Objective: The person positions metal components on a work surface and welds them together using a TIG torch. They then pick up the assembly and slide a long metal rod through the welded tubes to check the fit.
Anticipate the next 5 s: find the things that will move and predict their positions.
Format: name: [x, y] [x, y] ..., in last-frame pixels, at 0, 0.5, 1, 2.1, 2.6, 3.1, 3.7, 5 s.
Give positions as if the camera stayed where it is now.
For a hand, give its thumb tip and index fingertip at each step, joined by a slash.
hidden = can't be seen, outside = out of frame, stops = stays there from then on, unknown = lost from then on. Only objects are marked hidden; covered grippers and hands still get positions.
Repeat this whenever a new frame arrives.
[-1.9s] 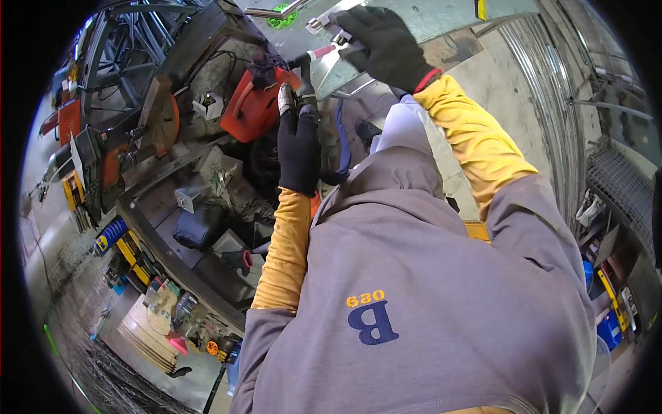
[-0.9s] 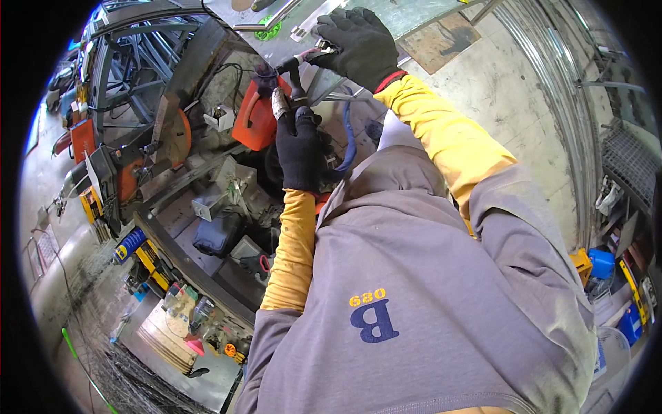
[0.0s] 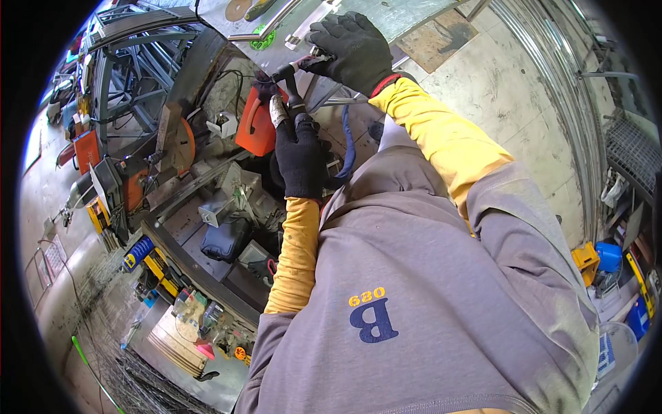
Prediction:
TIG torch with pink nozzle: [290, 81] [290, 81] [290, 81] [290, 82] [289, 81] [289, 82] hidden [249, 201]
left hand: [305, 116]/[278, 100] [307, 115]/[283, 100] [306, 117]/[283, 104] [303, 117]/[280, 102] [302, 118]/[297, 109] [302, 118]/[281, 102] [300, 116]/[276, 99] [273, 214]/[260, 209]
right hand: [305, 62]/[310, 32] [305, 61]/[310, 31] [306, 63]/[309, 34] [307, 64]/[308, 34] [308, 63]/[309, 34] [307, 62]/[308, 34] [307, 61]/[309, 32] [298, 90]/[285, 129]

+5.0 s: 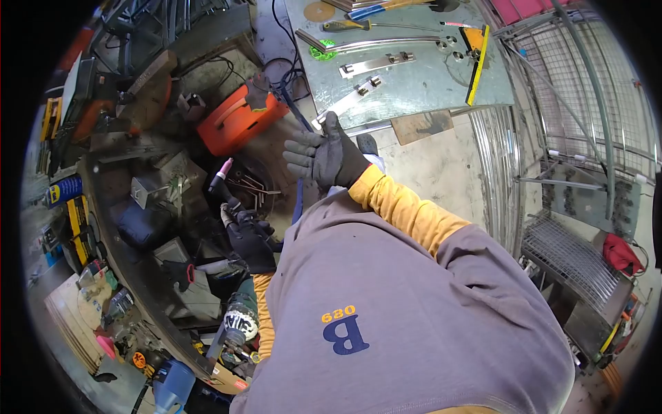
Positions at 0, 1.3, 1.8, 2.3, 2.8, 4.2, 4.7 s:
TIG torch with pink nozzle: [220, 188] [237, 166] [234, 167] [232, 169] [232, 169] [245, 122] hidden
flat steel plate with short tubes: [346, 102] [362, 122] [369, 120] [355, 116] [375, 106] [387, 64] [379, 62]
left hand: [242, 212]/[225, 203] [252, 194]/[238, 181] [251, 193]/[236, 181] [250, 195]/[236, 182] [248, 194]/[235, 182] [253, 139]/[245, 133] [341, 117]/[341, 114]
right hand: [332, 111]/[297, 137] [355, 148]/[341, 144] [354, 145]/[346, 137] [353, 141]/[337, 136] [369, 130]/[344, 117] [392, 83]/[380, 82] [384, 68]/[373, 81]

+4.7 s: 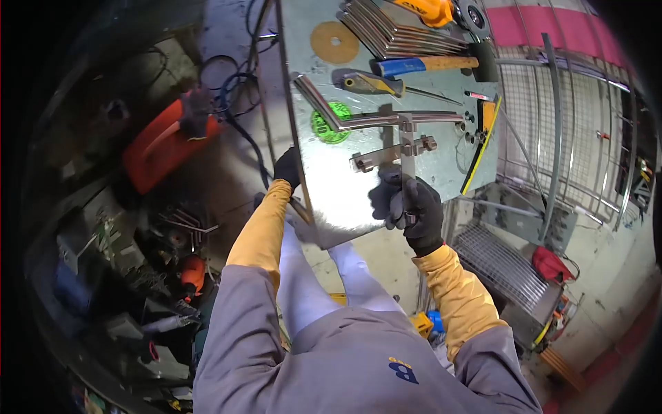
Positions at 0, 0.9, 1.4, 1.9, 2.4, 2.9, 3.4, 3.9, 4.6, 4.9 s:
flat steel plate with short tubes: [408, 160] [407, 164] [431, 189] [412, 203] [410, 209] [417, 208] [403, 222] [409, 224] [420, 211] [425, 214]
round file with yellow-black handle: [398, 89] [370, 111] [423, 157] [281, 340] [329, 327] [348, 315] [331, 321] [343, 292] [348, 285] [356, 284]
left hand: [300, 158]/[298, 152] [376, 104]/[378, 83] [445, 211]/[426, 162] [309, 353]/[311, 329] [342, 343]/[345, 319] [360, 338]/[354, 317] [345, 343]/[339, 323] [351, 326]/[351, 311] [352, 319]/[348, 305] [360, 316]/[357, 306]
right hand: [415, 178]/[386, 177] [413, 185]/[389, 180] [423, 208]/[405, 200] [417, 219]/[408, 200] [430, 200]/[420, 191] [436, 201]/[430, 193] [420, 215]/[417, 209] [425, 208]/[422, 210] [441, 185]/[448, 175] [450, 185]/[462, 173]

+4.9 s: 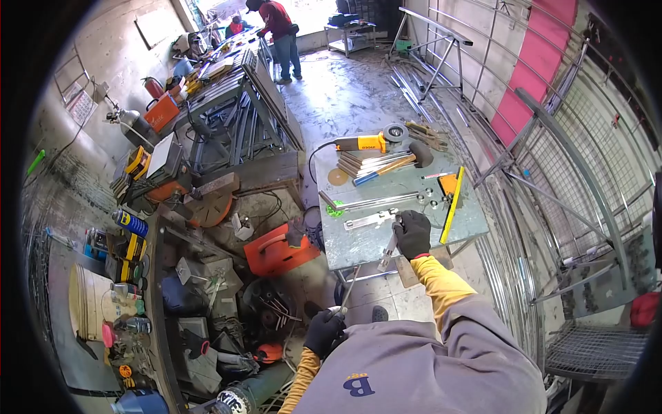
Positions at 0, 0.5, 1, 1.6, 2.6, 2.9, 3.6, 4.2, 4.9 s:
round file with yellow-black handle: [346, 295] [348, 297] [352, 297] [353, 296] [369, 278] [372, 275] [373, 280] [374, 278] [362, 290]
left hand: [343, 314]/[347, 314] [346, 322]/[345, 312] [347, 320]/[348, 312] [348, 323]/[345, 316] [361, 293]/[361, 288] [366, 290]/[366, 286] [369, 289]/[369, 287] [370, 288]/[371, 285] [356, 306]/[356, 301]

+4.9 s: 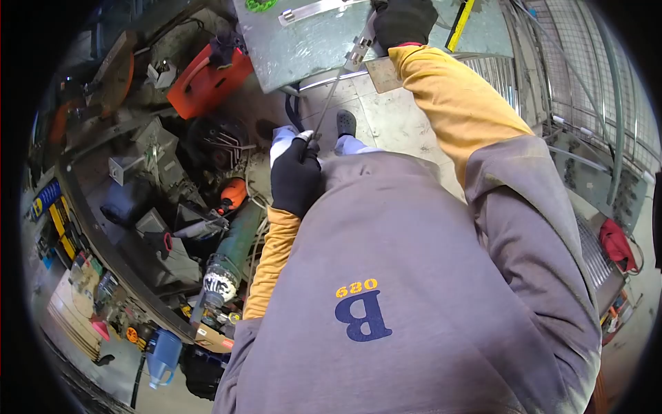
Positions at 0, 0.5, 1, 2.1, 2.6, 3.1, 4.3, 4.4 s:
round file with yellow-black handle: [323, 115] [331, 107] [337, 98] [340, 99] [341, 94] [344, 90] [336, 99] [336, 96]
left hand: [317, 143]/[316, 133] [322, 132]/[319, 127] [330, 122]/[330, 118] [339, 112]/[337, 113] [339, 107]/[339, 104] [342, 105]/[341, 107] [330, 121]/[328, 121] [330, 117]/[329, 115]

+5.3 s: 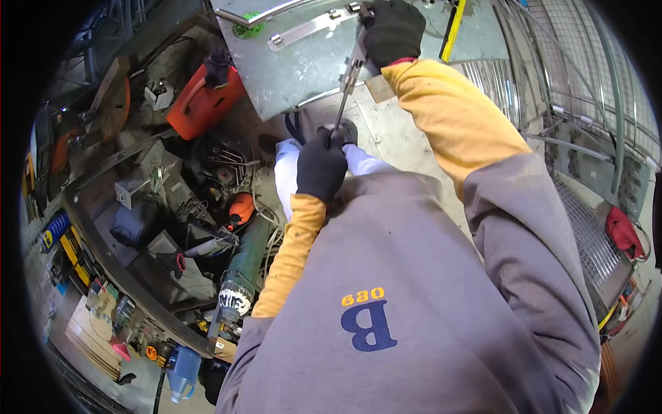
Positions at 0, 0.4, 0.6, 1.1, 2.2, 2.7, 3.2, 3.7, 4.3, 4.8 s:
round file with yellow-black handle: [339, 116] [342, 107] [341, 107] [340, 114] [332, 116] [334, 114] [336, 115] [339, 109] [339, 107] [332, 129]
left hand: [340, 129]/[338, 132] [341, 121]/[339, 125] [340, 123]/[340, 122] [339, 131]/[341, 134] [327, 134]/[331, 132] [331, 130]/[334, 131] [334, 129]/[337, 132] [334, 126]/[340, 128] [335, 125]/[339, 127] [329, 152]/[333, 155]

